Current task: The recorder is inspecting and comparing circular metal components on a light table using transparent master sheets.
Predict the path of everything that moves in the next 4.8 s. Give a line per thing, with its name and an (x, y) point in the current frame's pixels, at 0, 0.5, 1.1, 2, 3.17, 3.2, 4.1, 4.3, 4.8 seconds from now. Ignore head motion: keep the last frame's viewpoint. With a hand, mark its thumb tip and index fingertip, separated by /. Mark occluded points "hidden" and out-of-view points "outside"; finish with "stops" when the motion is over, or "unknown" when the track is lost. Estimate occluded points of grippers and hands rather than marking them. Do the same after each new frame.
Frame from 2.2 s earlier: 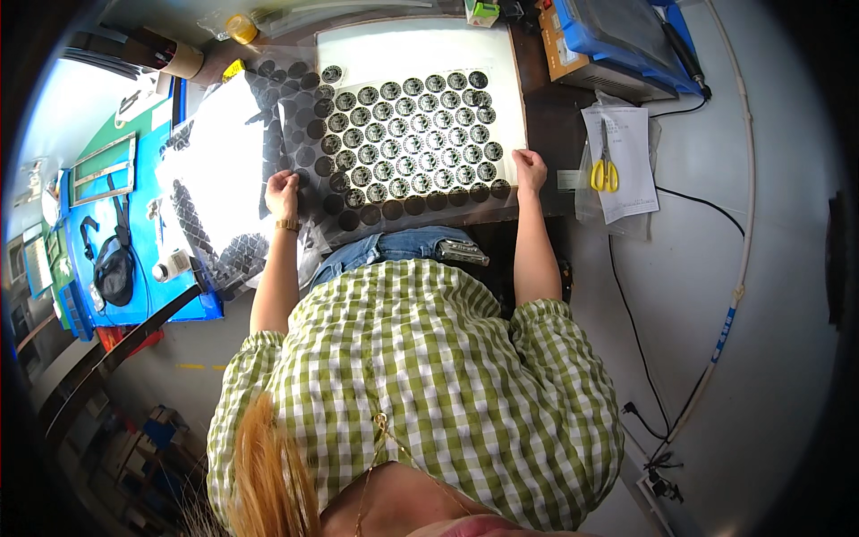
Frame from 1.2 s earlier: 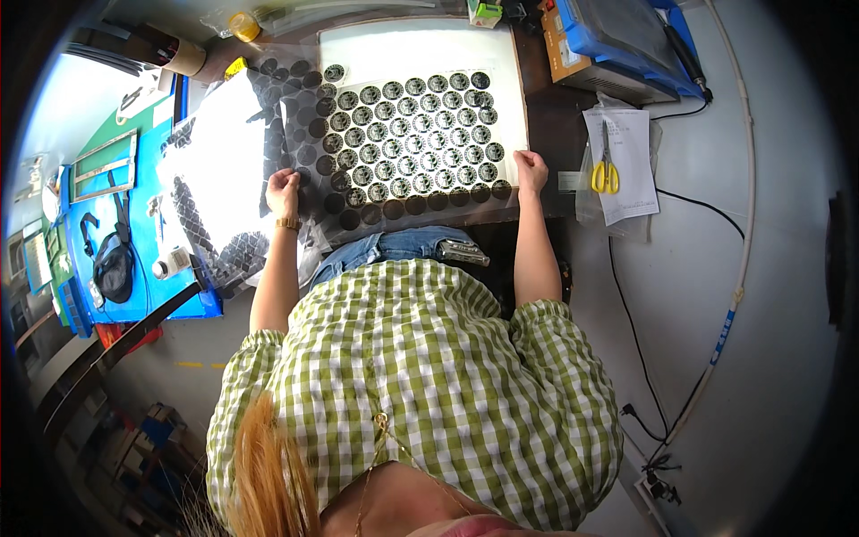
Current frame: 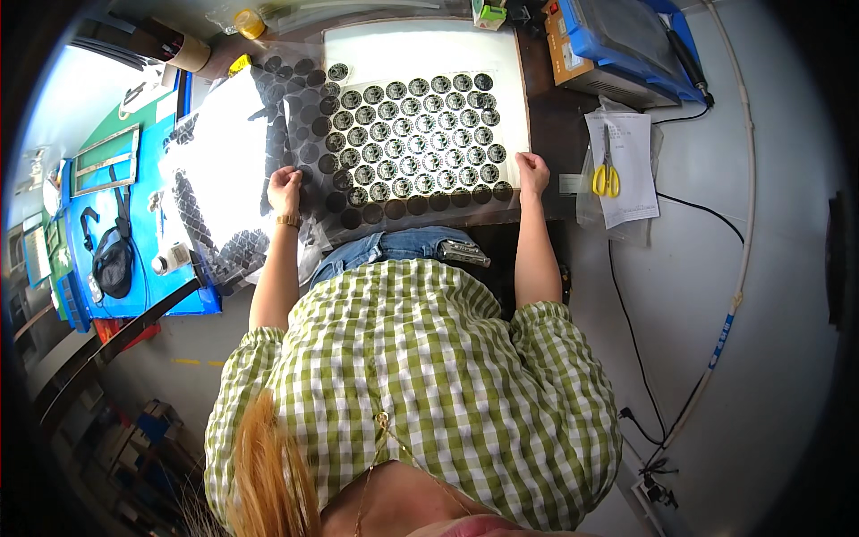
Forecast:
transparent sheet printed with black circles: (403, 148) (403, 149) (403, 147) (355, 153) (334, 167) (330, 169) (393, 131) (370, 111) (290, 152)
left hand: (299, 171)/(293, 168) (299, 171)/(293, 168) (298, 170)/(293, 167) (247, 217)/(246, 207) (242, 223)/(238, 213) (243, 222)/(237, 211) (313, 424)/(314, 404) (306, 437)/(309, 408) (335, 439)/(333, 401)
right hand: (518, 154)/(522, 155) (518, 155)/(523, 155) (519, 153)/(523, 153) (474, 165)/(472, 159) (463, 146)/(460, 140) (466, 143)/(463, 137) (531, 95)/(527, 87) (509, 82)/(508, 71) (387, 76)/(384, 67)

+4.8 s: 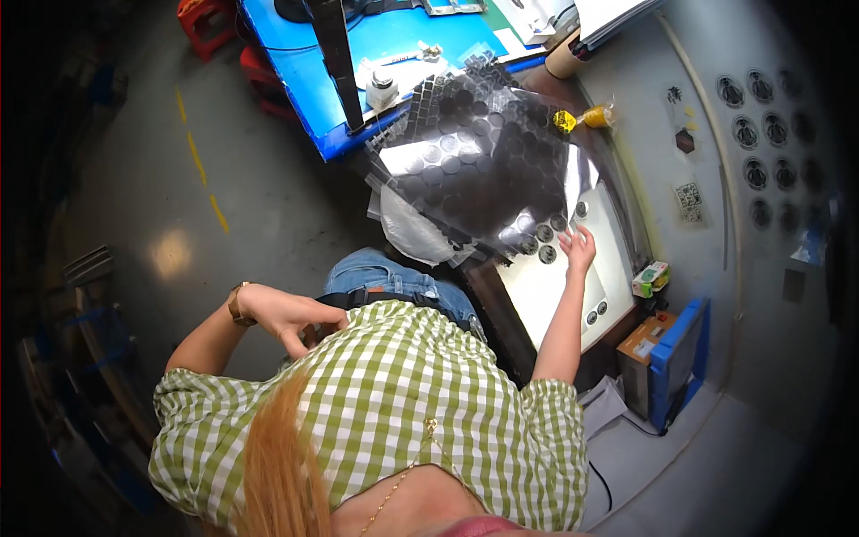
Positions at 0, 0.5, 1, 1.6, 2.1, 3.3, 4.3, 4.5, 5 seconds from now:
transparent sheet printed with black circles: (481, 172) (479, 154) (481, 159) (487, 185) (549, 238) (545, 257) (536, 255) stops
left hand: (315, 367)/(342, 342) (324, 377)/(349, 342) (368, 182)/(366, 186) (366, 179)/(367, 181) (410, 99)/(420, 114) (459, 208)/(460, 189) (457, 188)/(448, 187) stops
right hand: (573, 233)/(577, 226) (571, 199)/(571, 198) (572, 214)/(570, 204) (576, 252)/(572, 235) (616, 326)/(614, 319) (584, 328)/(585, 328) (554, 339)/(554, 341) stops

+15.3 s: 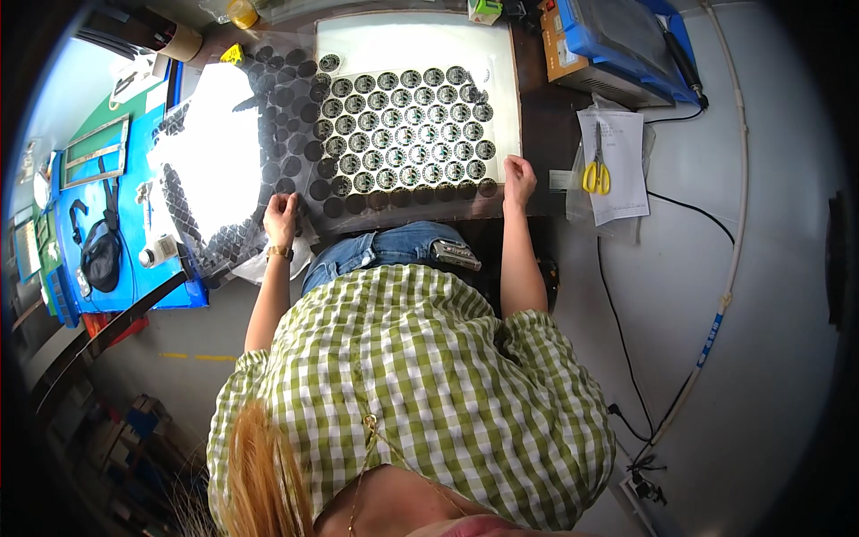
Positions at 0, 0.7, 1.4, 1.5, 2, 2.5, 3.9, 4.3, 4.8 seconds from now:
right hand: (508, 159)/(510, 157) (508, 158)/(511, 156) (508, 157)/(511, 154) (509, 157)/(512, 154) (509, 157)/(512, 154) (510, 157)/(513, 154) (512, 161)/(514, 158) (509, 160)/(513, 155) (525, 159)/(527, 155)

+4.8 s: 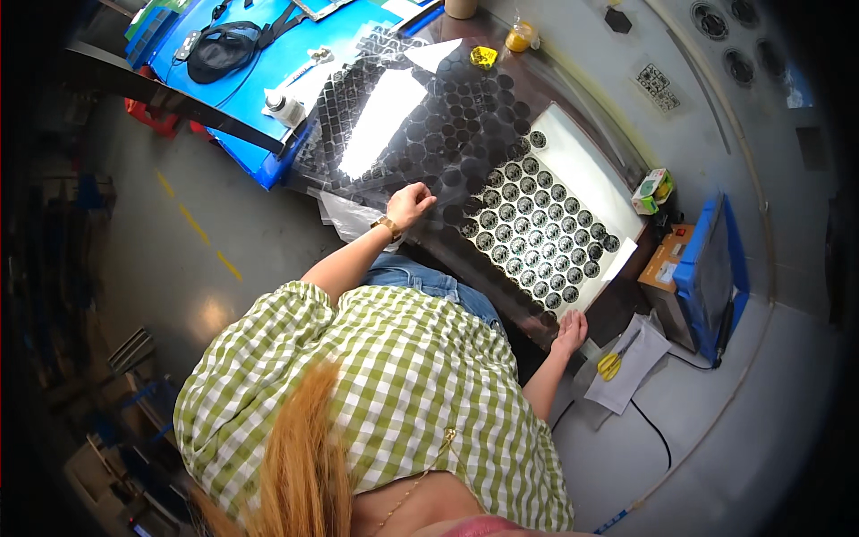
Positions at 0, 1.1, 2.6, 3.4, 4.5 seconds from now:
transparent sheet printed with black circles: (517, 222) (529, 252) (423, 124) (439, 113) (404, 73)
transparent sheet printed with black circles: hidden (457, 150) (457, 150) (445, 169) (527, 162)
left hand: (433, 199)/(425, 198) (443, 236)/(441, 230) (322, 164)/(322, 163) (357, 160)/(355, 159) (351, 143)/(356, 139)
right hand: (578, 314)/(581, 312) (556, 324)/(557, 316) (505, 203)/(503, 198) (489, 164)/(484, 167) (598, 193)/(598, 187)

